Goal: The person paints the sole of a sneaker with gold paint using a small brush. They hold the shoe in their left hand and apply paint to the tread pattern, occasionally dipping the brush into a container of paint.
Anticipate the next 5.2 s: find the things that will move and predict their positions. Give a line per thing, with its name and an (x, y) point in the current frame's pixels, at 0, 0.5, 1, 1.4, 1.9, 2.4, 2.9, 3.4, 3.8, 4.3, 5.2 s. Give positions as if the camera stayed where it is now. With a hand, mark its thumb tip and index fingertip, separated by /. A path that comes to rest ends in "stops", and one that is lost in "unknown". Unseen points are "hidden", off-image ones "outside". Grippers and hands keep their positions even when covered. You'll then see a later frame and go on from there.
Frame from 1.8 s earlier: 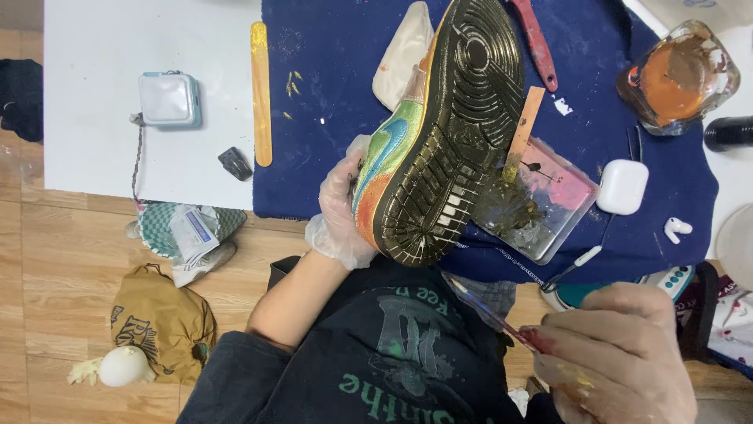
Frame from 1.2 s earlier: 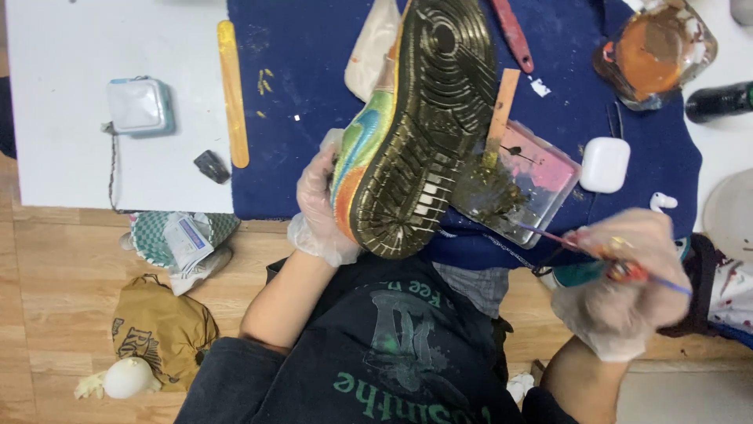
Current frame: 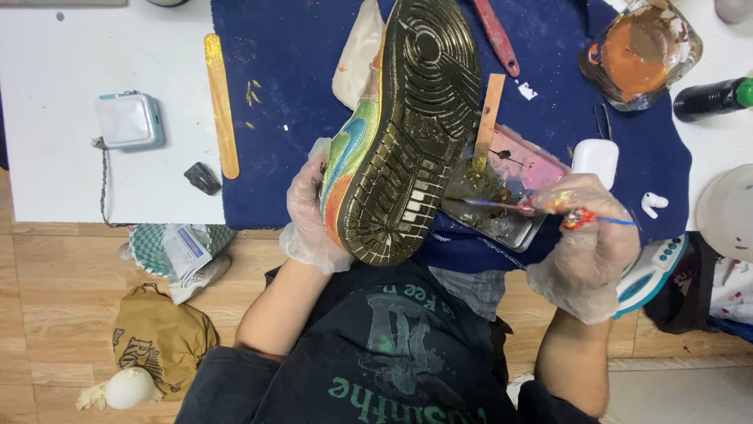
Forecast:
thin blue and red paintbrush: (541, 210) (559, 293) (546, 302) (538, 303) (535, 308) (532, 328) (504, 338) (501, 341) (521, 352) (605, 307) (537, 226)
left hand: (325, 156)/(340, 158) (323, 160)/(339, 159) (325, 158)/(338, 163) (328, 159)/(340, 160) (324, 160)/(335, 166) (324, 161)/(333, 169) (324, 161)/(335, 168) (325, 159)/(333, 169) (321, 156)/(341, 166) (331, 146)/(363, 144) (334, 141)/(370, 145)
right hand: (574, 216)/(549, 209) (641, 330)/(606, 294) (606, 328)/(554, 316) (596, 332)/(545, 311) (594, 340)/(545, 310) (539, 341)/(525, 326) (517, 367)/(503, 327) (507, 366)/(502, 337) (536, 378)/(503, 339) (601, 302)/(629, 300) (558, 219)/(536, 225)

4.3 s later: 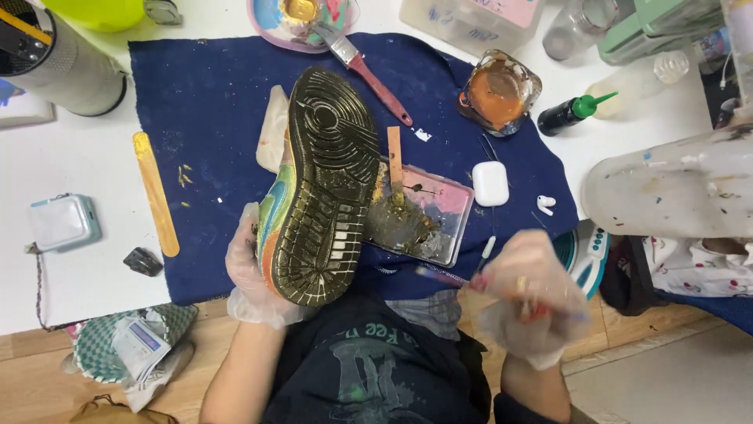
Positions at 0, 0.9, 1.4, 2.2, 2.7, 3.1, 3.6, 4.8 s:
thin blue and red paintbrush: (497, 293) (447, 240) (451, 239) (435, 235) (430, 236) (452, 237) (457, 236) (505, 330)
left hand: (258, 208)/(287, 202) (259, 204)/(291, 201) (260, 202)/(287, 201) (261, 203)/(288, 200) (259, 204)/(283, 201) (259, 205)/(285, 200) (257, 207)/(298, 193) (258, 222)/(273, 220)
right hand: (496, 290)/(507, 282) (460, 231)/(449, 240) (466, 232)/(451, 239) (457, 232)/(442, 238) (449, 229)/(437, 237) (466, 229)/(453, 238) (481, 226)/(463, 230) (516, 347)/(513, 338)

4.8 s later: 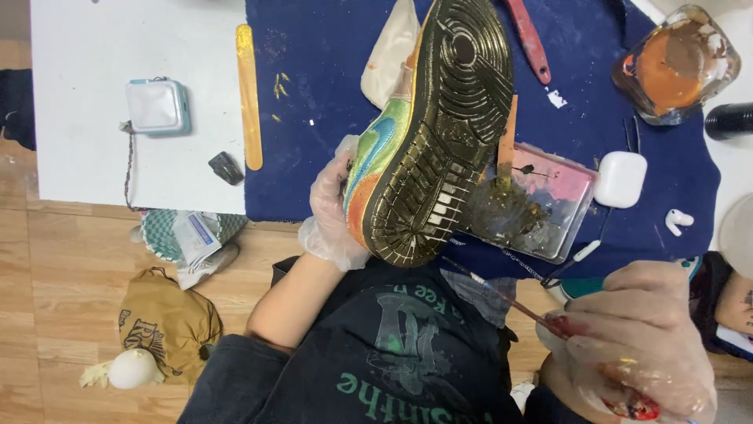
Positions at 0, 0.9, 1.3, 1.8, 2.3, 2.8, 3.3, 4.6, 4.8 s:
thin blue and red paintbrush: (565, 337) (531, 345) (518, 341) (525, 344) (512, 350) (511, 351) (517, 359) (616, 253) (583, 240)
left hand: (353, 155)/(367, 157) (351, 154)/(371, 156) (350, 156)/(369, 154) (351, 152)/(367, 157) (350, 154)/(362, 162) (352, 151)/(367, 158) (352, 152)/(371, 160) (361, 138)/(407, 133) (356, 136)/(397, 133)
right hand: (574, 358)/(571, 347) (523, 352)/(535, 340) (508, 361)/(523, 355) (517, 356)/(528, 352) (507, 348)/(521, 346) (500, 342)/(522, 345) (538, 395)/(515, 358) (665, 253)/(633, 245) (619, 234)/(589, 238)

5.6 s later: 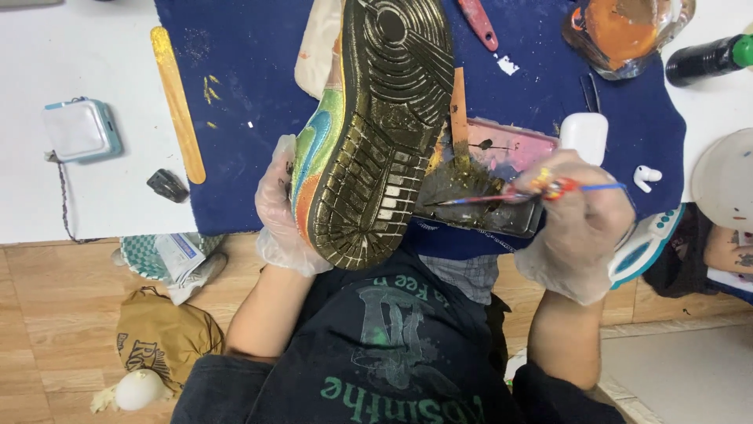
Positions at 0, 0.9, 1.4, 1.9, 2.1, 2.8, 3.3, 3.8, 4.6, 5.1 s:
thin blue and red paintbrush: (524, 196) (511, 162) (527, 170) (540, 184) (545, 192) (580, 193) (616, 224) (514, 312) (491, 326) (476, 341)
left hand: (293, 143)/(335, 135) (289, 142)/(344, 128) (290, 141)/(333, 131) (296, 137)/(331, 132) (296, 138)/(333, 141) (293, 136)/(329, 142) (291, 147)/(315, 139) (295, 154)/(313, 149) (293, 157)/(304, 170) (296, 157)/(308, 164)
right hand: (556, 185)/(535, 179) (538, 149)/(510, 150) (559, 161)/(525, 159) (577, 173)/(543, 178) (575, 174)/(544, 183) (616, 173)/(581, 186) (684, 227)/(631, 213) (461, 288)/(506, 326) (486, 326)/(500, 338) (469, 347)/(483, 343)

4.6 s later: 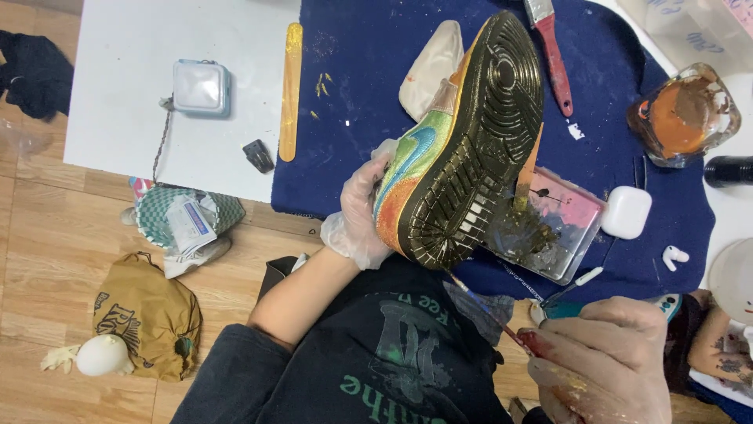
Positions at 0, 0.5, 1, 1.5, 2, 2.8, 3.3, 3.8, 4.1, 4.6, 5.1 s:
thin blue and red paintbrush: (532, 351) (522, 358) (530, 358) (553, 372) (520, 357) (543, 356) (537, 353) (533, 360) (539, 361) (535, 361) (548, 360)
left hand: (388, 158)/(390, 171) (389, 159)/(394, 167) (388, 158)/(399, 165) (390, 156)/(388, 177) (388, 157)/(392, 171) (385, 161)/(395, 170) (385, 159)/(399, 166) stops
right hand: (530, 349)/(536, 364) (518, 361)/(526, 363) (519, 366)/(527, 352) (549, 377)/(545, 351) (534, 342)/(556, 302) (550, 337)/(571, 315) (568, 326)/(541, 334) (553, 341)/(549, 349) (538, 354)/(568, 314) (550, 344)/(546, 328) (557, 363)/(527, 325)

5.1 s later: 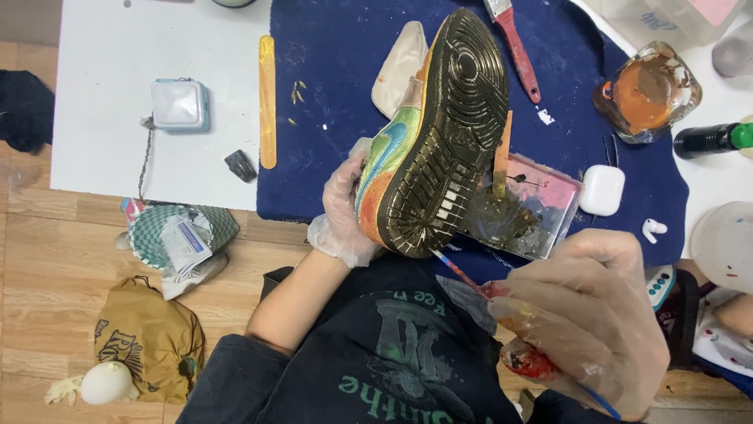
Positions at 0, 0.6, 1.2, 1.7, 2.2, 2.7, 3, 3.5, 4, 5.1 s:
thin blue and red paintbrush: (518, 327) (526, 310) (533, 300) (531, 296) (552, 324) (526, 327) (523, 322) (514, 329) stops
right hand: (523, 328)/(499, 299) (522, 311)/(504, 270) (511, 272)/(531, 248) (500, 282)/(513, 245) (528, 320)/(546, 287) (549, 262)/(534, 261) (542, 269)/(544, 252) (542, 274)/(535, 264) (533, 275)/(509, 276) (524, 302)/(489, 288)

